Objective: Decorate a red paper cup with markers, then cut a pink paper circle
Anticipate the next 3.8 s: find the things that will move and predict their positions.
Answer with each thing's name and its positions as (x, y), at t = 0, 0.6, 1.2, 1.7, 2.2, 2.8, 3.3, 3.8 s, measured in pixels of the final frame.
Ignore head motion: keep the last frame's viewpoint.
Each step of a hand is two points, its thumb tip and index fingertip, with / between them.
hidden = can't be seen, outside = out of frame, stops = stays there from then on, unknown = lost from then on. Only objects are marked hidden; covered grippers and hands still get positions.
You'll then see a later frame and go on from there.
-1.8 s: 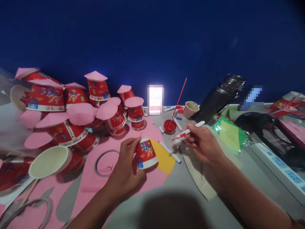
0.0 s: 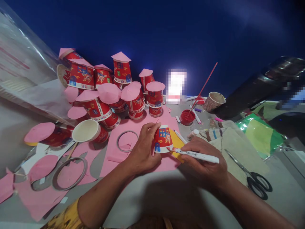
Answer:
white acrylic marker with red tip: (193, 155) (193, 156) (197, 154) (197, 151) (195, 152) (194, 151) (195, 151) (200, 147)
left hand: (158, 152)/(163, 125) (158, 152)/(163, 125) (161, 150)/(161, 123) (161, 147)/(159, 123) (162, 147)/(160, 123) (162, 148)/(160, 124) (164, 148)/(161, 124) (163, 149)/(157, 122)
right hand: (181, 153)/(180, 153) (181, 155)/(179, 155) (184, 152)/(183, 153) (184, 149)/(184, 151) (184, 150)/(183, 152) (184, 149)/(183, 151) (184, 149)/(183, 151) (189, 144)/(187, 146)

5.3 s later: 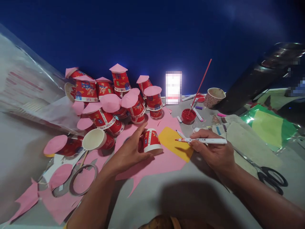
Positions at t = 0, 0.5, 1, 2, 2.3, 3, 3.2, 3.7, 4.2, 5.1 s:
red printed paper cup: (152, 141) (163, 142) (164, 143) (166, 142) (166, 140) stops
white acrylic marker with red tip: (202, 141) (199, 155) (197, 156) (201, 154) (202, 152) (202, 155) (201, 156) (204, 153) stops
left hand: (159, 154)/(150, 122) (173, 155)/(165, 121) (171, 156)/(167, 122) (173, 155)/(165, 122) (173, 153)/(165, 123) (173, 154)/(166, 125) (173, 154)/(166, 125) (171, 152)/(164, 125) (169, 151)/(158, 126) (170, 152)/(159, 126)
right hand: (192, 140)/(190, 142) (188, 153)/(185, 155) (185, 154)/(183, 157) (189, 151)/(187, 154) (192, 150)/(190, 152) (192, 153)/(189, 156) (191, 153)/(189, 157) (194, 151)/(191, 153) stops

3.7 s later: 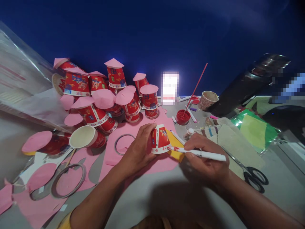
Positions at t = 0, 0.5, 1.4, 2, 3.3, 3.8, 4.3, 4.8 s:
white acrylic marker with red tip: (197, 153) (196, 151) (197, 152) (194, 151) (191, 157) (195, 155) stops
left hand: (164, 152)/(158, 125) (162, 151)/(153, 126) (164, 152)/(154, 125) (168, 155)/(151, 125) (166, 152)/(157, 125) (166, 152)/(158, 124) (155, 153)/(156, 124) (153, 153)/(155, 125)
right hand: (187, 151)/(184, 152) (187, 149)/(184, 152) (187, 150)/(184, 154) (182, 150)/(182, 147) (183, 155)/(179, 156) (186, 153)/(182, 155) stops

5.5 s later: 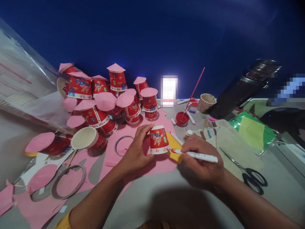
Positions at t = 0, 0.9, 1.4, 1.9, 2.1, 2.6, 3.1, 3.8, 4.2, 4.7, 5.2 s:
red printed paper cup: (159, 140) (157, 135) (159, 137) (160, 138) (160, 138) (159, 138) (158, 137) (160, 139) (160, 139) (155, 134) (146, 130)
white acrylic marker with red tip: (193, 155) (202, 151) (199, 155) (198, 156) (198, 157) (204, 154) (201, 153) (201, 157) (201, 156) (196, 155) (171, 148)
left hand: (152, 154)/(155, 127) (155, 150)/(151, 124) (157, 151)/(152, 125) (157, 152)/(153, 125) (155, 153)/(153, 125) (155, 152)/(151, 125) (155, 151)/(151, 124) (154, 153)/(152, 125) (154, 153)/(152, 126) (155, 147)/(146, 124) (149, 140)/(133, 121)
right hand: (184, 153)/(183, 156) (191, 150)/(188, 149) (187, 152)/(185, 153) (186, 153)/(186, 155) (186, 154)/(185, 155) (191, 150)/(190, 152) (188, 150)/(187, 153) (188, 153)/(188, 157) (189, 153)/(189, 157) (186, 151)/(183, 151) (174, 162)/(168, 146)

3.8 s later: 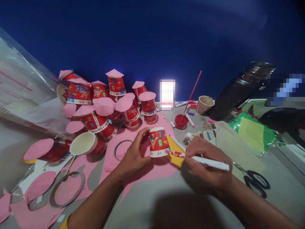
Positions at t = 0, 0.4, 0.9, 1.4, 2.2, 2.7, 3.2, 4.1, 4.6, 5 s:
red printed paper cup: (159, 142) (159, 142) (154, 138) (145, 134) hidden hidden (150, 136) (149, 138) (149, 136) (150, 134)
white acrylic marker with red tip: (200, 160) (200, 159) (197, 157) (172, 148) (201, 119) (194, 121) (194, 121) (195, 121) (198, 116) (198, 116)
left hand: (153, 156)/(151, 129) (154, 157)/(151, 129) (154, 150)/(144, 127) (149, 143)/(132, 125) unknown
right hand: (186, 156)/(186, 160) (187, 156)/(188, 161) (185, 154)/(182, 154) (174, 165)/(168, 149) (205, 126)/(199, 123) (199, 127)/(195, 125) (199, 125)/(195, 125) (199, 126)/(196, 123) (203, 126)/(200, 125) (185, 143)/(188, 127)

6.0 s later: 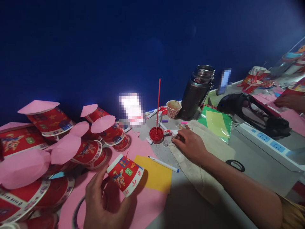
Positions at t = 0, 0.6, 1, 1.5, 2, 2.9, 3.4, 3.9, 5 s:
red printed paper cup: (125, 174) (126, 174) (121, 173) (119, 173) (118, 177) (121, 167) (133, 180) (132, 176) (134, 179)
white marker with blue tip: (163, 164) (163, 164) (162, 164) (161, 163) (157, 161) (181, 129) (172, 160) (180, 156) (168, 170)
left hand: (131, 182)/(106, 165) (132, 186)/(109, 165) (124, 188)/(106, 165) (127, 183)/(104, 166) (120, 188)/(106, 167) (106, 174)/(129, 163) (139, 193)/(116, 169) (132, 198)/(114, 165) (133, 197)/(121, 167)
right hand: (174, 139)/(178, 141) (174, 139)/(177, 137) (162, 173)/(167, 168) (163, 165)/(165, 166) (165, 169)/(156, 169) (187, 122)/(182, 127) (173, 147)/(168, 159) (176, 146)/(179, 154) (163, 168)/(163, 168)

